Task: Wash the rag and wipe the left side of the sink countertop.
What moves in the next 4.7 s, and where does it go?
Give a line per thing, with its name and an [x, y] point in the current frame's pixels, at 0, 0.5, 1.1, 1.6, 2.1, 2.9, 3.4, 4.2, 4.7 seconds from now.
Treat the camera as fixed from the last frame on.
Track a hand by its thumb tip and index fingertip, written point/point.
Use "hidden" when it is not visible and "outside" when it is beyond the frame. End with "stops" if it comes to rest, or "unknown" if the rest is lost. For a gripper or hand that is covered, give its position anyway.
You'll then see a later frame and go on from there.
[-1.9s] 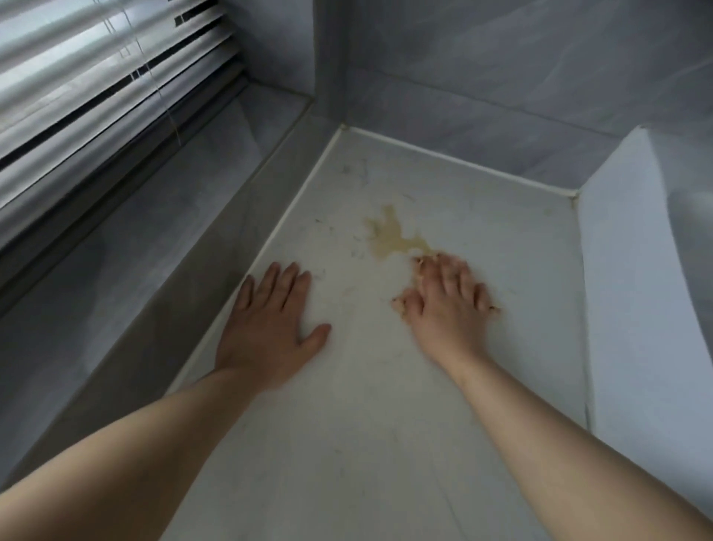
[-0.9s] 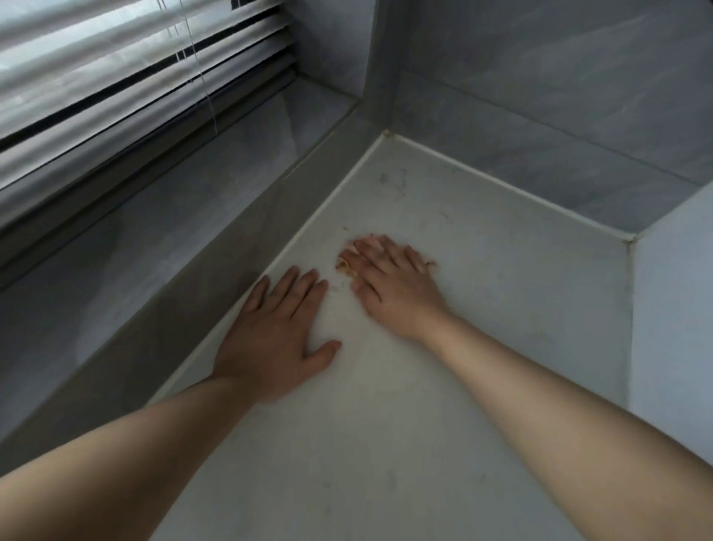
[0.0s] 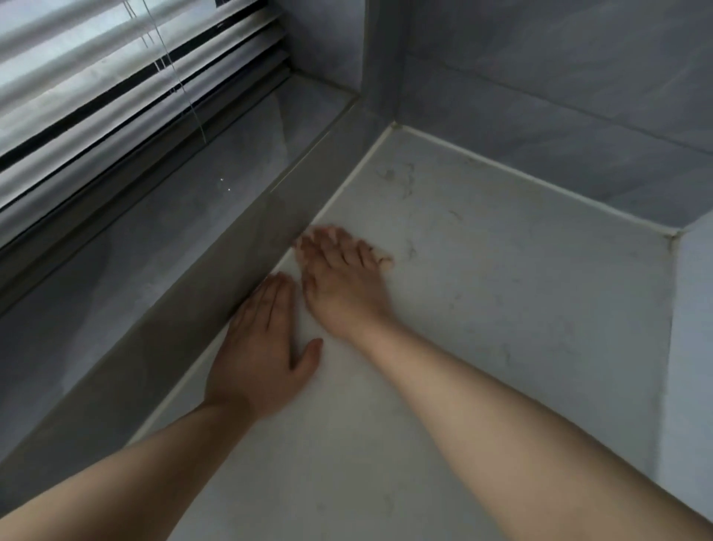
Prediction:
pink patterned rag: [338, 252] [344, 258] [381, 312] [488, 352] [594, 352] [589, 246] [412, 161] [409, 228] [405, 190]
left hand: [314, 336]/[280, 289] [304, 328]/[291, 290] [318, 330]/[316, 296] [357, 313]/[356, 283] [364, 301]/[360, 258] [365, 302]/[356, 255] [364, 302]/[341, 253] [340, 277]/[329, 250] [356, 283]/[334, 245]
right hand: [304, 271]/[301, 235] [327, 269]/[321, 237] [365, 331]/[365, 296] [451, 368]/[454, 335] [566, 328]/[591, 312] [565, 235]/[589, 221] [389, 155]/[402, 134] [385, 240]/[373, 215] [388, 186]/[388, 163]

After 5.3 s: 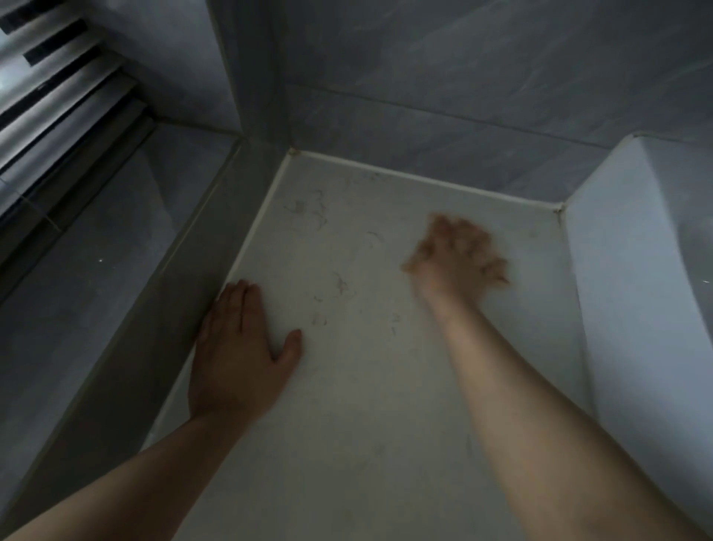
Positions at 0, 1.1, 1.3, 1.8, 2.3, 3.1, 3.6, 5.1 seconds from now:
pink patterned rag: [457, 249] [312, 320] [414, 299] [323, 318] [420, 357] [282, 428] [426, 462] outside
left hand: [279, 328]/[246, 297] [251, 362]/[240, 334] [233, 381]/[229, 351] [251, 389]/[236, 344] [245, 413]/[238, 370] [176, 477]/[196, 432] [222, 515]/[209, 443] outside
right hand: [412, 243]/[424, 216] [287, 337]/[276, 300] [388, 299]/[402, 268] [308, 335]/[298, 299] [382, 362]/[397, 318] [244, 454]/[250, 397] [385, 501]/[391, 438] outside

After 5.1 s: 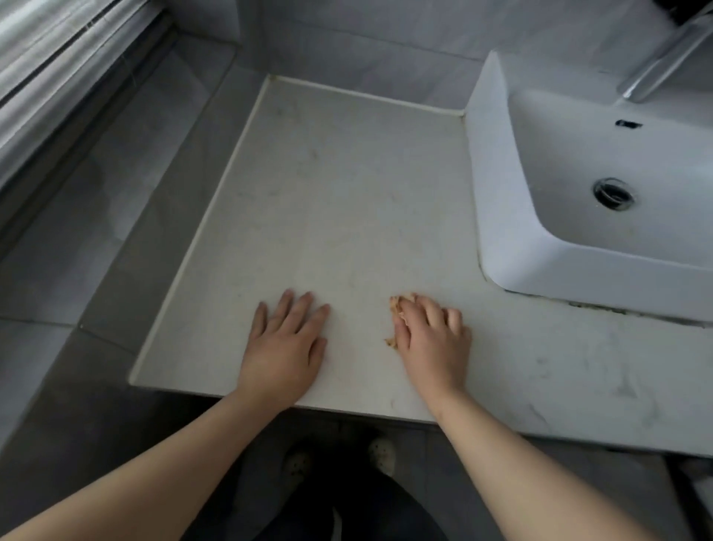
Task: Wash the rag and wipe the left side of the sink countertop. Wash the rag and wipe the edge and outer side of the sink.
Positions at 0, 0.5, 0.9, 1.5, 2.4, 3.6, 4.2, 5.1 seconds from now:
pink patterned rag: [418, 321] [531, 231] [641, 165] [629, 158] [627, 117] [569, 74] [525, 74] [580, 82]
left hand: [319, 342]/[316, 324] [446, 246]/[447, 231] [640, 158]/[639, 160] [619, 143]/[638, 151] [622, 60]/[627, 65] [510, 111]/[486, 87] [501, 125]/[480, 110] [501, 123]/[485, 117]
right hand: [395, 319]/[398, 316] [525, 221]/[536, 222] [618, 184]/[646, 137] [647, 123]/[653, 141] [652, 59]/[644, 70] [545, 54]/[535, 35] [497, 65]/[494, 45] [561, 76]/[560, 58]

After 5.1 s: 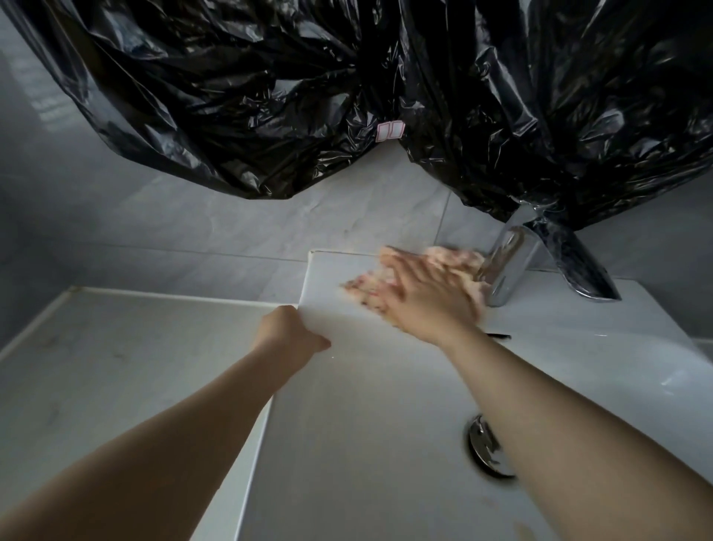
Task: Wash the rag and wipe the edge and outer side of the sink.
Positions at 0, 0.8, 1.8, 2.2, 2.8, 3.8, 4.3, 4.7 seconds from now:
pink patterned rag: [421, 282] [445, 299] [560, 296] [565, 296] [557, 292] [577, 306] [628, 312] [624, 303]
left hand: [327, 340]/[310, 331] [326, 337]/[305, 320] [480, 347]/[452, 274] [475, 355]/[452, 281] [478, 362]/[447, 279] [478, 365]/[451, 279] [547, 365]/[503, 309] [613, 343]/[593, 298]
right hand: [390, 280]/[394, 253] [426, 296]/[429, 271] [517, 287]/[517, 258] [516, 291]/[513, 262] [523, 290]/[519, 260] [556, 297]/[554, 273] [598, 300]/[591, 277] [637, 298]/[648, 287]

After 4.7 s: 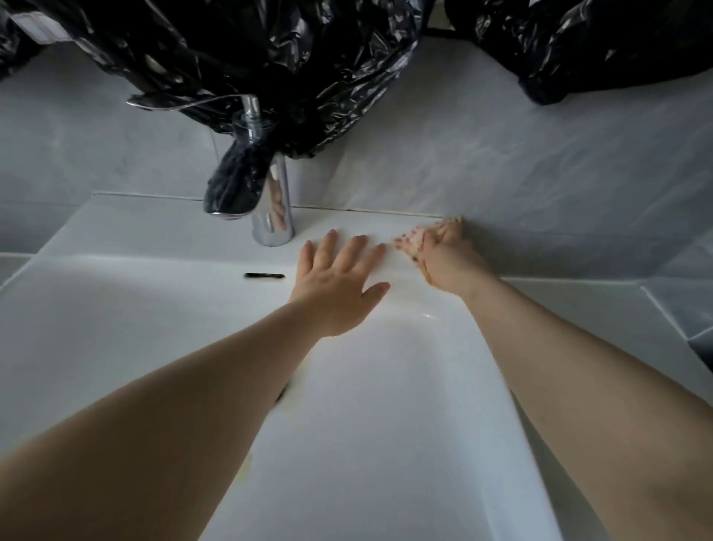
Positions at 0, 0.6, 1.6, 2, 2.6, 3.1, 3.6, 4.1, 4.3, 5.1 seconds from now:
pink patterned rag: [432, 242] [432, 236] [453, 291] [462, 304] [457, 264] [452, 266] [471, 309] [477, 317] [477, 343] [487, 337]
left hand: [387, 278]/[383, 236] [390, 272]/[379, 239] [435, 242]/[425, 218] [434, 242]/[424, 219] [434, 243]/[424, 220] [435, 244]/[425, 224] [468, 340]/[451, 304] [469, 338]/[450, 304] [472, 339]/[453, 304] [445, 383]/[436, 338]
right hand: [435, 234]/[459, 225] [439, 223]/[427, 232] [453, 269]/[445, 247] [460, 292]/[435, 299] [465, 246]/[430, 255] [461, 251]/[442, 245] [477, 300]/[445, 290] [466, 299]/[437, 302] [461, 344]/[439, 334] [474, 349]/[448, 333]

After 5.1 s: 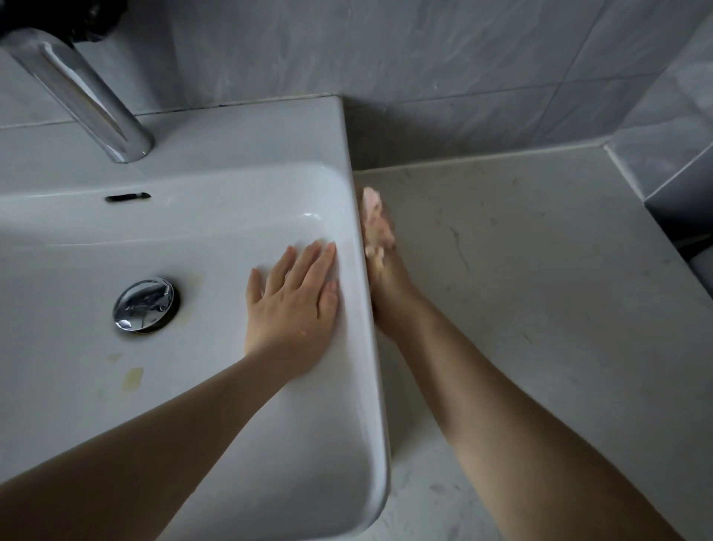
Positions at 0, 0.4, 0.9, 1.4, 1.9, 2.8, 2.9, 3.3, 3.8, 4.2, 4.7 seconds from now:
pink patterned rag: [377, 226] [378, 221] [380, 252] [372, 236] [363, 210] [376, 260] [390, 300] [385, 314] [386, 355] [386, 357] [389, 375]
left hand: [328, 280]/[328, 237] [328, 280]/[327, 238] [328, 278]/[326, 238] [328, 278]/[326, 238] [326, 277]/[327, 239] [325, 277]/[324, 241] [323, 279]/[322, 241] [335, 286]/[334, 257] [343, 330]/[341, 290] stops
right hand: [358, 241]/[338, 229] [366, 217]/[334, 208] [355, 266]/[348, 261] [373, 218]/[330, 223] [364, 189]/[337, 181] [368, 254]/[316, 261] [367, 312]/[314, 298] [377, 299]/[322, 298] [393, 358]/[349, 305] [382, 347]/[326, 320] [383, 339]/[321, 326]

